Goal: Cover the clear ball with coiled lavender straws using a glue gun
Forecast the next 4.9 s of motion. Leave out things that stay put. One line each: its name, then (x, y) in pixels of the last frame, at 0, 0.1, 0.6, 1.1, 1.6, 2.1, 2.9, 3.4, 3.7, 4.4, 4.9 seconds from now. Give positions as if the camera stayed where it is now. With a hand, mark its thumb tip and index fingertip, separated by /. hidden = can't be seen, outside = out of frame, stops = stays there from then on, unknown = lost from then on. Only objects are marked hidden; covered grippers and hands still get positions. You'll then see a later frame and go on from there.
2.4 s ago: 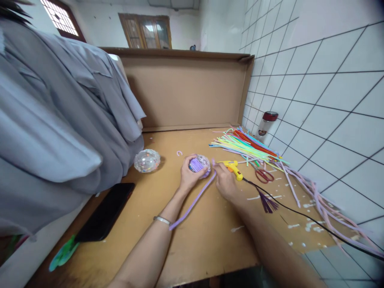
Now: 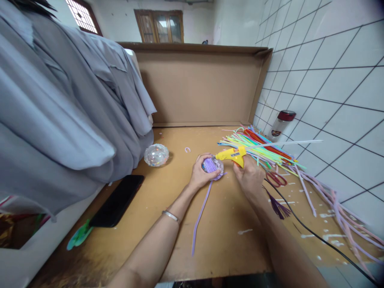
lavender pipe cleaner: (200, 215) (200, 215) (200, 216) (200, 216) (200, 216) (200, 216) (200, 215) (200, 215) (201, 215) (199, 217) (208, 215)
yellow glue gun: (234, 154) (234, 154) (234, 155) (234, 155) (234, 155) (234, 155) (235, 154) (244, 156) (246, 165) (250, 171) (250, 171)
left hand: (219, 172)/(213, 158) (219, 172)/(213, 158) (219, 172)/(213, 158) (219, 172)/(213, 158) (219, 172)/(213, 158) (219, 172)/(213, 158) (219, 172)/(213, 158) (219, 172)/(212, 158) (217, 170)/(209, 157) (212, 164)/(203, 155) (213, 165)/(204, 155)
right hand: (237, 163)/(239, 161) (237, 163)/(239, 161) (238, 163)/(240, 160) (238, 163)/(240, 160) (238, 163)/(241, 160) (238, 163)/(240, 160) (238, 164)/(241, 161) (243, 163)/(249, 162) (244, 168)/(254, 166) (219, 181)/(214, 181) (224, 176)/(218, 176)

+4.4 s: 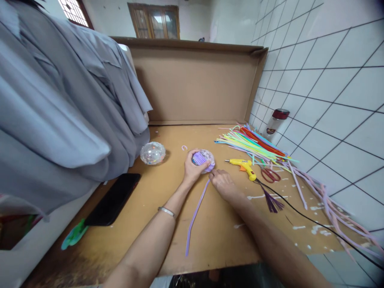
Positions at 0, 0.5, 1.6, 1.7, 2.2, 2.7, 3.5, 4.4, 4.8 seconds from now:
clear ball partly covered in lavender coils: (203, 161) (204, 162) (212, 166) stops
lavender pipe cleaner: (196, 213) (205, 211) (239, 216) (244, 216) (225, 214) (224, 216) (219, 215) (213, 217) (213, 217)
left hand: (209, 161)/(200, 152) (209, 162)/(201, 153) (217, 170)/(212, 157) (217, 170)/(212, 157) (218, 170)/(213, 158) stops
right hand: (216, 178)/(211, 178) (220, 172)/(215, 173) (226, 161)/(221, 158) (225, 161)/(221, 160) (222, 167)/(216, 165) (222, 168)/(216, 165) stops

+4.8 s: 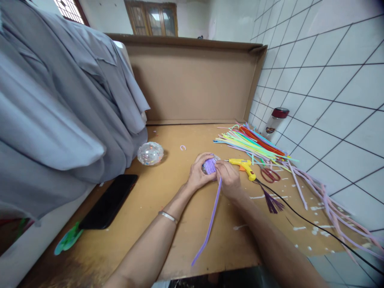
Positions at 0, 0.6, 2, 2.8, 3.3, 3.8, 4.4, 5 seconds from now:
lavender pipe cleaner: (212, 219) (215, 219) (211, 214) (203, 211) (202, 212) (204, 205) (216, 169) (214, 172)
left hand: (217, 172)/(214, 159) (220, 177)/(214, 159) (218, 174)/(213, 157) (219, 174)/(212, 155) stops

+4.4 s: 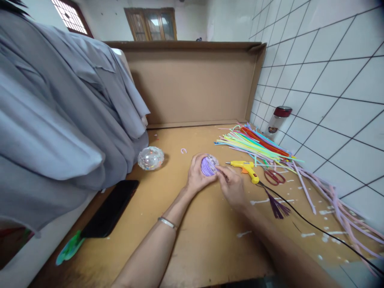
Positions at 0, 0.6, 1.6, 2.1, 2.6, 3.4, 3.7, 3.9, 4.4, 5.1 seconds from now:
clear ball partly covered in lavender coils: (210, 166) (211, 168) (211, 172) stops
lavender pipe cleaner: (217, 173) (215, 176) (214, 178) (215, 179) (214, 178) (216, 181) (216, 181) (231, 204) (243, 215) (244, 216)
left hand: (217, 173)/(209, 157) (217, 177)/(209, 160) (218, 181)/(214, 163) (217, 183)/(214, 164) (218, 183)/(215, 164) (211, 171)/(214, 163) (211, 171)/(213, 164) (212, 172)/(214, 165) (213, 173)/(215, 165) (214, 173)/(210, 155)
right hand: (220, 173)/(213, 168) (218, 176)/(210, 174) (215, 178)/(215, 179) (217, 177)/(214, 174) (216, 178)/(213, 178) (217, 178)/(212, 179) (215, 180)/(212, 178) (218, 173)/(216, 165) (217, 171)/(214, 164) (217, 170)/(213, 166)

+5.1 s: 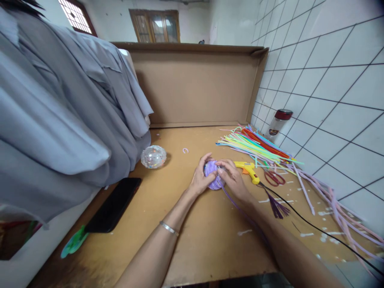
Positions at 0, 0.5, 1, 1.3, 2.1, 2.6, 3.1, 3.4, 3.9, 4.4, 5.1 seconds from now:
lavender pipe cleaner: (245, 214) (246, 217) (246, 217) (246, 217) (247, 218) (246, 217) (248, 219) (248, 219) (247, 220) (249, 224) (248, 223)
left hand: (216, 173)/(212, 156) (215, 172)/(212, 158) (215, 172)/(213, 162) (215, 172)/(213, 163) (215, 172)/(215, 162) (217, 172)/(214, 163) (214, 172)/(213, 162) (214, 172)/(216, 165) (215, 171)/(211, 158) stops
right hand: (219, 170)/(215, 165) (220, 170)/(217, 163) (220, 170)/(217, 162) (218, 172)/(214, 164) (224, 165)/(218, 158) (220, 170)/(213, 164) (224, 164)/(220, 156) (223, 166)/(218, 158) (220, 169)/(216, 158) (224, 166)/(220, 156) (220, 171)/(214, 164)

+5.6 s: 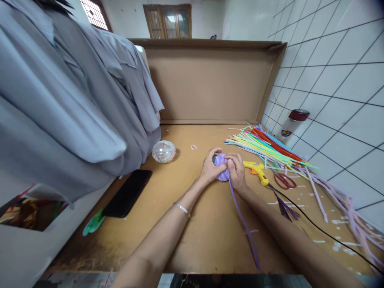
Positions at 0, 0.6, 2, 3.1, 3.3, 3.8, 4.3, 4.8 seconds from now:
lavender pipe cleaner: (242, 217) (232, 216) (232, 210) stops
right hand: (230, 162)/(223, 159) (231, 161)/(225, 154) (231, 159)/(225, 154) (229, 161)/(224, 154) (227, 161)/(223, 157) (232, 159)/(227, 153) (230, 159)/(223, 154) (231, 159)/(228, 151)

